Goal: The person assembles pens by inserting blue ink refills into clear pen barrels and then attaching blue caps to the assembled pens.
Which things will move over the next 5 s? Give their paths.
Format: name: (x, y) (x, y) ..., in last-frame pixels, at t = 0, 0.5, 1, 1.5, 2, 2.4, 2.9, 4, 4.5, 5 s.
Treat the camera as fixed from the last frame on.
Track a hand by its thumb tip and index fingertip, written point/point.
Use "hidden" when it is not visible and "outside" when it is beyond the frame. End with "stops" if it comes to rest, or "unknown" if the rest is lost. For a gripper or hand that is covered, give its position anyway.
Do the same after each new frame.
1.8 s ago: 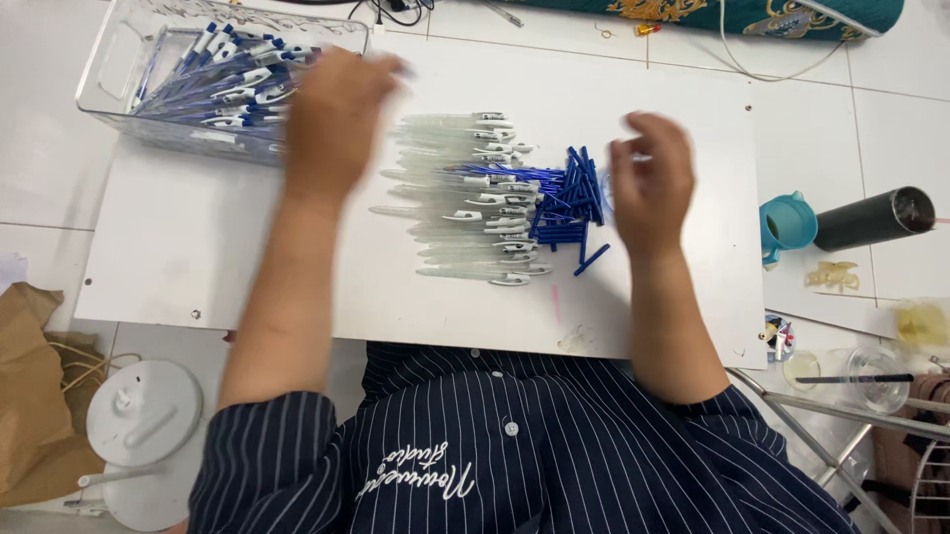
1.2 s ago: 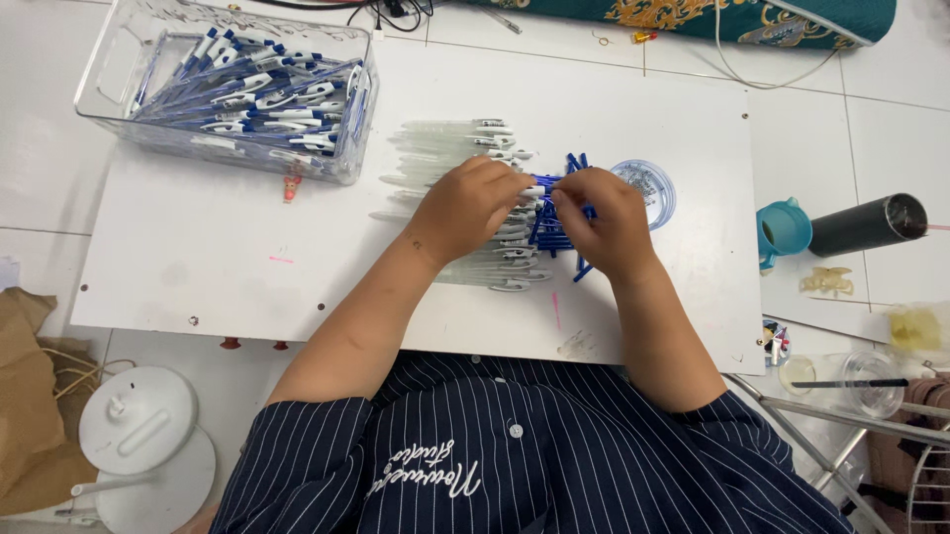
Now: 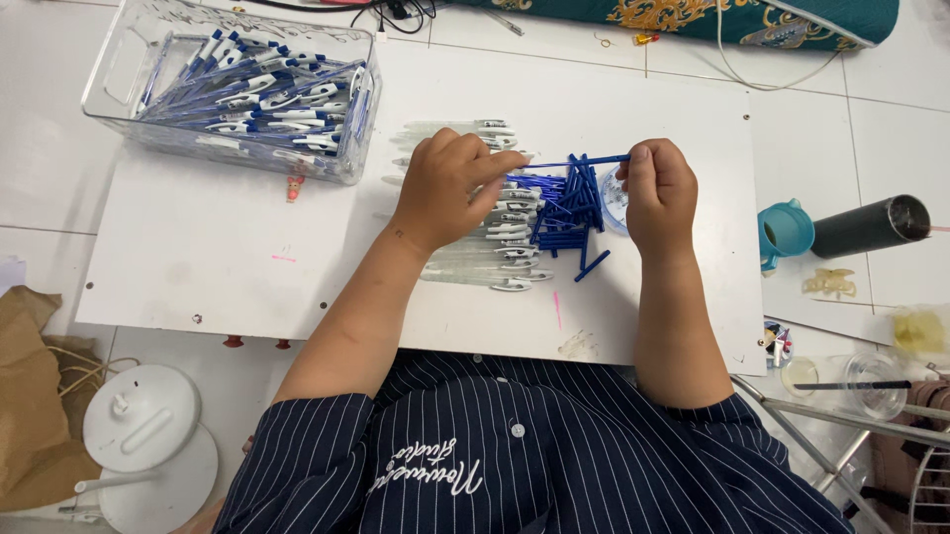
clear pen barrel with white clip: (463, 168) (455, 169) (447, 161) (454, 179) (441, 155) (445, 164) (506, 178) (470, 223) hidden hidden
blue tube cap: (606, 160) (591, 163) (611, 184) hidden hidden hidden hidden hidden hidden hidden
thin blue ink refill: (548, 165) (533, 168) (532, 163) (532, 179) (569, 157) (522, 181) hidden hidden hidden hidden
left hand: (498, 170)/(522, 163) (502, 170)/(509, 168) (492, 165)/(496, 163) (510, 182)/(515, 178) (476, 154)/(481, 149) (489, 166)/(485, 153) (555, 174)/(546, 178) (526, 228)/(522, 216) (498, 184)/(494, 162) (305, 120)/(313, 103)
right hand: (645, 149)/(622, 169) (633, 153)/(606, 171) (631, 163)/(621, 178) (581, 181)/(556, 179) (598, 165)/(593, 166) (543, 184)/(541, 180) (587, 157)/(545, 175) (599, 179)/(601, 176) (647, 166)/(650, 170) (641, 168)/(638, 170)

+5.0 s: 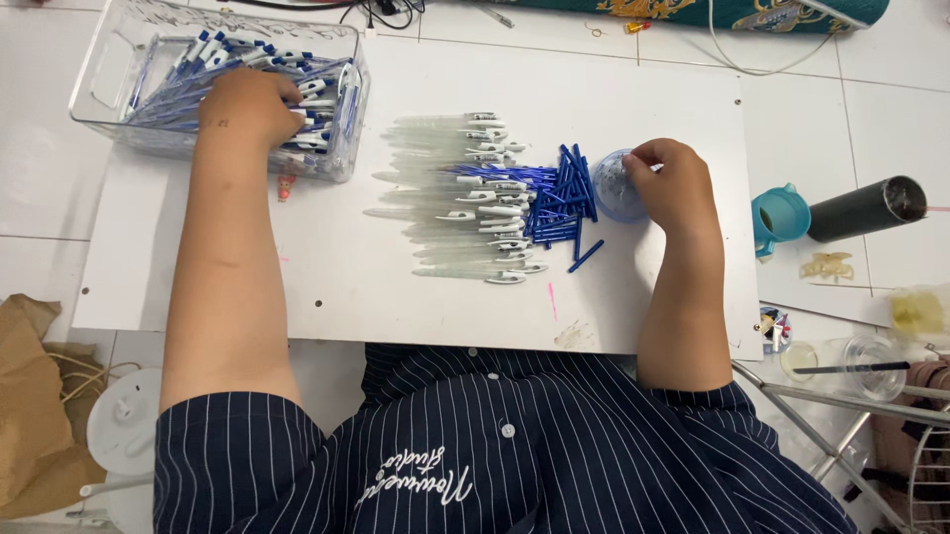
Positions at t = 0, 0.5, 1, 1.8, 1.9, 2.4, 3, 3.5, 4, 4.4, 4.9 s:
clear pen barrel with white clip: hidden hidden hidden (498, 176) (496, 176) (497, 171) (469, 150) (469, 143) (457, 167) (479, 164) (475, 167)
blue tube cap: hidden hidden hidden hidden (545, 172) (559, 171) (625, 133) (622, 134) (580, 180) hidden hidden
thin blue ink refill: hidden hidden hidden hidden hidden hidden hidden hidden hidden (533, 166) (512, 167)
left hand: (292, 118)/(300, 101) (288, 118)/(298, 103) (271, 83)/(281, 80) (526, 182)/(530, 161) (521, 186)/(528, 165) (507, 179)/(508, 168) (496, 159)/(490, 147) (492, 148)/(483, 138) (491, 166)/(491, 159) (497, 163)/(513, 155) (510, 163)/(521, 165)
right hand: (631, 157)/(629, 159) (613, 167)/(619, 155) (616, 153)/(623, 134) (548, 170)/(548, 165) (546, 172)/(544, 169) (563, 166)/(553, 178) (661, 137)/(644, 161) (659, 145)/(650, 139) (590, 179)/(589, 187) (576, 154)/(555, 157) (558, 167)/(534, 181)

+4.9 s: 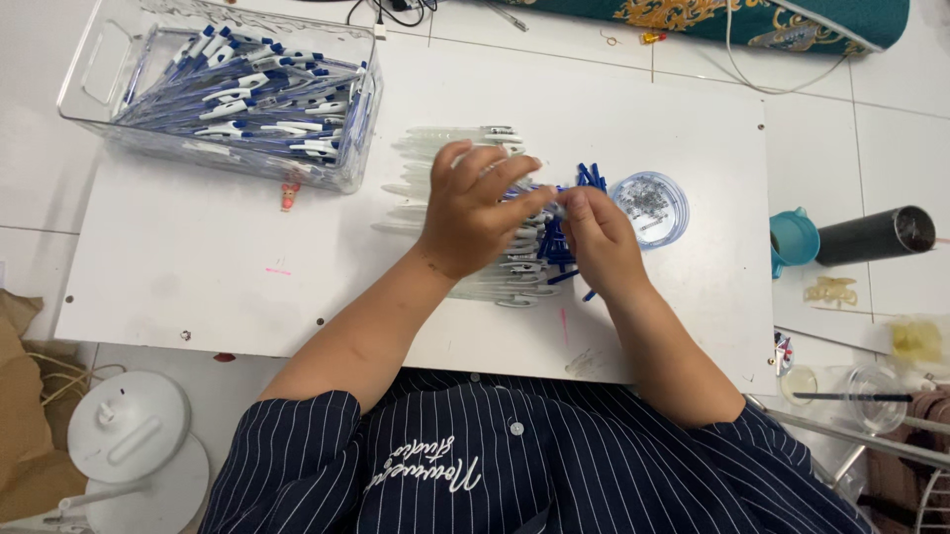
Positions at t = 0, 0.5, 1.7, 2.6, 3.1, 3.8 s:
clear pen barrel with white clip: (497, 190) (484, 156) (493, 165) (472, 154) hidden hidden
thin blue ink refill: (534, 190) (594, 177) (547, 188) hidden hidden hidden
left hand: (534, 187)/(547, 192) (497, 154)/(512, 148) (513, 165)/(512, 157) (512, 169)/(492, 151) (483, 151)/(467, 132) (290, 85)/(294, 78)
right hand: (582, 191)/(555, 203) (639, 169)/(624, 183) (586, 189)/(580, 182) (661, 176)/(662, 166) (665, 189)/(665, 178) (651, 187)/(653, 175)

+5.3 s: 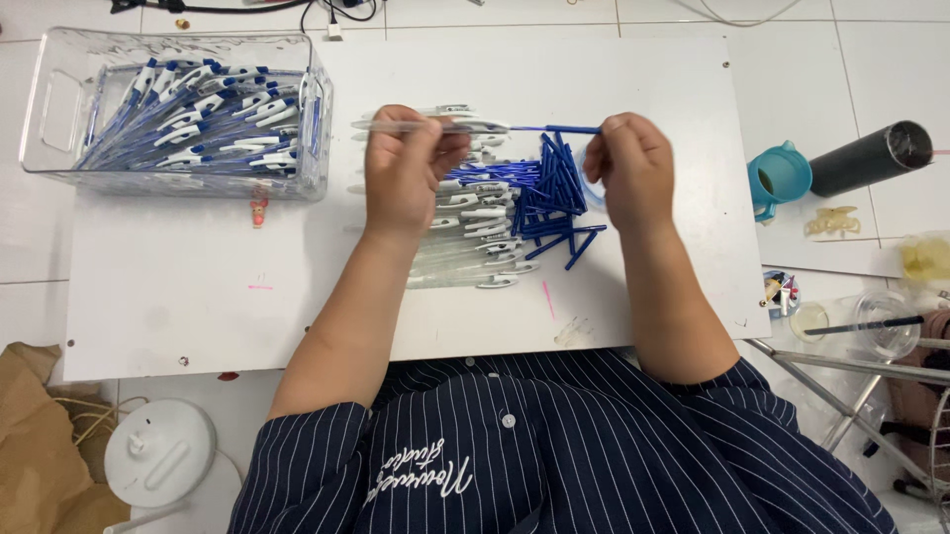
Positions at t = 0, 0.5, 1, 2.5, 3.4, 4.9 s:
clear pen barrel with white clip: (430, 126) (399, 121) (453, 137) (399, 117) (418, 128) (418, 131)
blue tube cap: (574, 129) (607, 115) (586, 117) (551, 152) hidden hidden
thin blue ink refill: (497, 128) (524, 119) (507, 117) (399, 115) (420, 126) (419, 127)
left hand: (433, 122)/(420, 120) (391, 122)/(386, 119) (457, 134)/(463, 112) (402, 113)/(402, 110) (425, 124)/(425, 123) (423, 122)/(421, 121)
right hand: (604, 124)/(591, 149) (643, 121)/(633, 127) (616, 123)/(608, 130) (580, 153)/(571, 146) (561, 165)/(558, 163) (613, 160)/(614, 143)

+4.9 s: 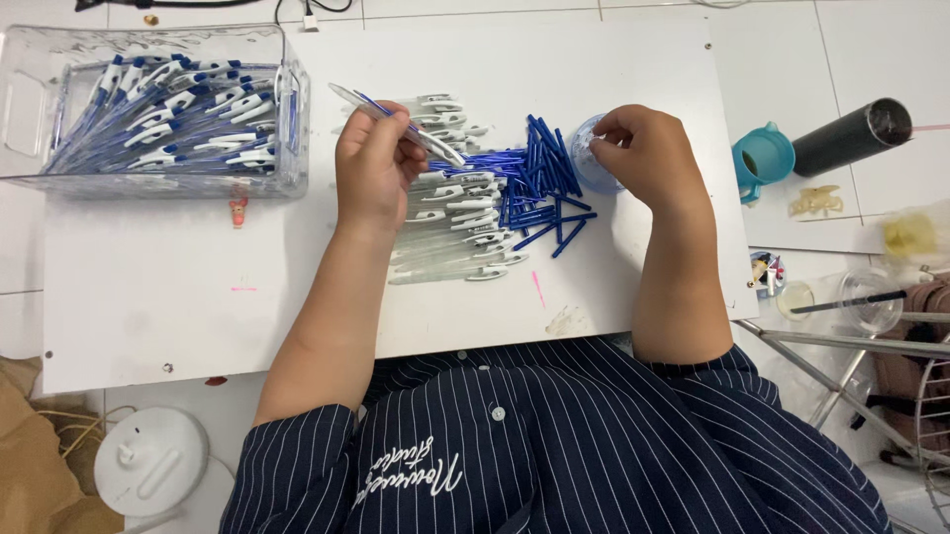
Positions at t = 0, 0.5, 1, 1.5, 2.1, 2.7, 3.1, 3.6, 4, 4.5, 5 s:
clear pen barrel with white clip: (398, 125) (431, 129) (358, 142) (375, 178) (381, 230) (387, 276) (384, 278) (391, 265) (392, 274) stops
thin blue ink refill: (398, 120) (438, 134) (480, 135) (467, 161) hidden hidden hidden hidden hidden hidden hidden
left hand: (402, 115)/(400, 114) (445, 127)/(442, 121) (373, 148)/(365, 138) (377, 194)/(368, 171) (373, 235)/(377, 218) (208, 130)/(215, 112) (212, 119)/(219, 111) (197, 119)/(221, 117) (213, 126)/(215, 122) (204, 128)/(209, 115) (204, 131)/(210, 110)
right hand: (597, 148)/(597, 131) (490, 161)/(484, 151) (510, 142)/(509, 149) (499, 160)/(490, 142) (581, 137)/(582, 123) (590, 142)/(587, 133) (434, 305)/(403, 297) (446, 281)/(422, 279) (500, 196)/(491, 197) (613, 141)/(613, 128) (610, 143)/(611, 133)

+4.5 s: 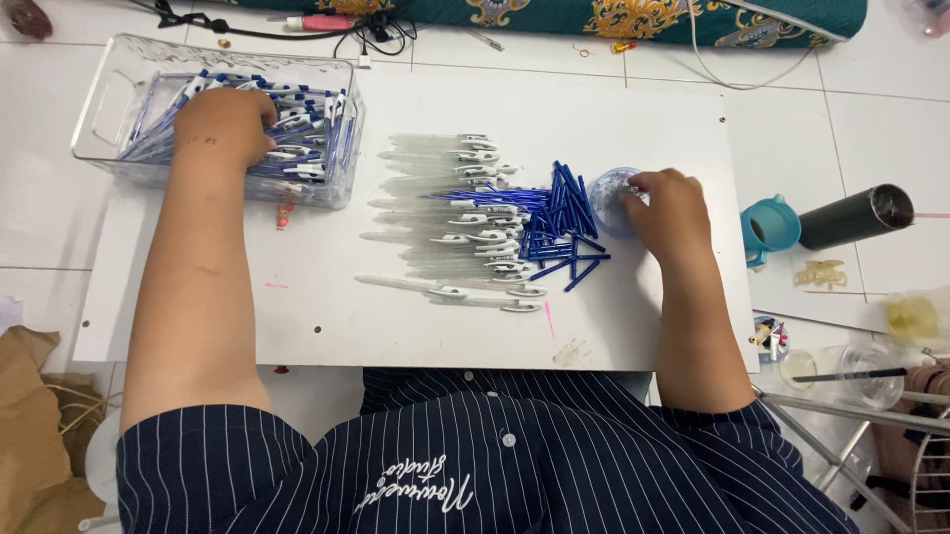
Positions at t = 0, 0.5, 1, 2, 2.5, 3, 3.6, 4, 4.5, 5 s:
clear pen barrel with white clip: hidden hidden (302, 72) (490, 194) (447, 183) (461, 171) (472, 176) (494, 183) (477, 185) (468, 172)
blue tube cap: hidden hidden hidden (553, 190) (584, 176) (584, 162) (568, 233) hidden hidden hidden
thin blue ink refill: hidden hidden hidden hidden (518, 182) (463, 175) (471, 182) (518, 190) (501, 198) (501, 201)
left hand: (266, 140)/(272, 130) (266, 142)/(274, 126) (309, 93)/(319, 66) (505, 202)/(513, 194) (493, 189)/(498, 178) (478, 175)/(481, 161) (483, 182)/(490, 169) (487, 179)/(512, 184) (463, 167)/(493, 188) (454, 152)/(476, 175)
right hand: (628, 193)/(629, 182) (626, 194)/(627, 186) (642, 167)/(643, 153) (555, 188)/(550, 194) (619, 165)/(605, 204) (618, 165)/(609, 180) (579, 236)/(581, 223) (573, 177)/(537, 191) (535, 197)/(520, 205) (532, 201)/(528, 211)

